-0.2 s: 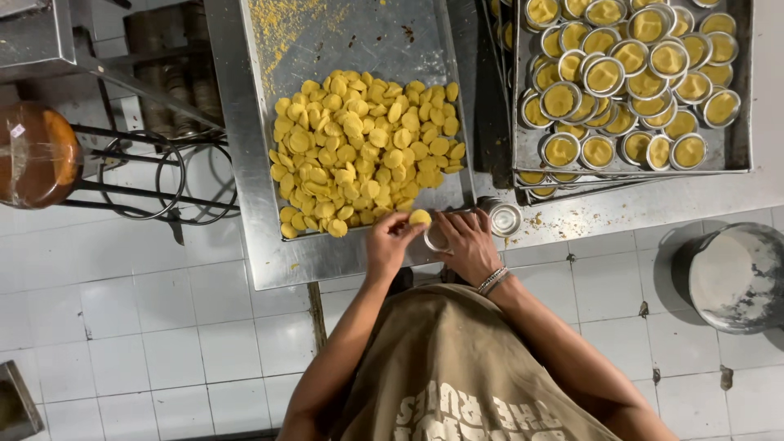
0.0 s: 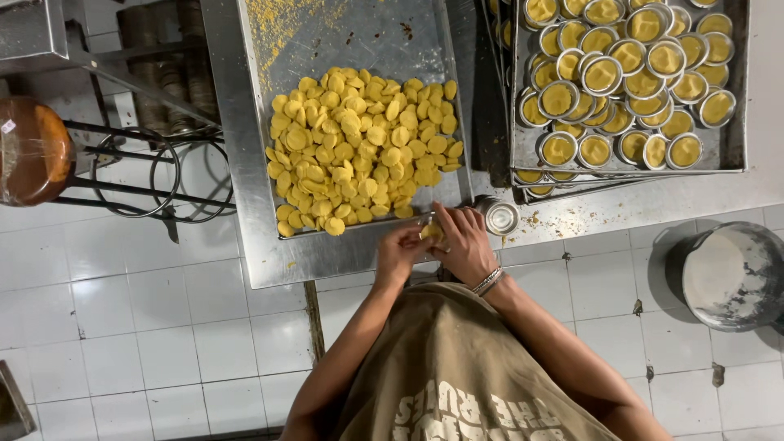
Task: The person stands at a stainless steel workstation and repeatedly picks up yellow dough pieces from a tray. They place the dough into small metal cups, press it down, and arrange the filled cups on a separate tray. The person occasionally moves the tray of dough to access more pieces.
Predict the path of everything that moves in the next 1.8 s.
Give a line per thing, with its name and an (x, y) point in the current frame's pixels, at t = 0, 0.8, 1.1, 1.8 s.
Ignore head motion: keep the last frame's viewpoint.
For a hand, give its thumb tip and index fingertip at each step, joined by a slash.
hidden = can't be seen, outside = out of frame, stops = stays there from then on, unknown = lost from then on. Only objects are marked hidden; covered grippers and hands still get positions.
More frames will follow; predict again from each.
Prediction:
yellow dough disc: (430, 232) (423, 245) (548, 127) (560, 117)
small round metal cup: (435, 232) (424, 243) (548, 126) (560, 117)
left hand: (435, 236)/(426, 228) (424, 237)/(420, 227) (407, 208)/(400, 196) (430, 234)/(422, 228)
right hand: (429, 248)/(435, 203) (432, 231)/(429, 228) (475, 203)/(472, 192) (426, 248)/(438, 212)

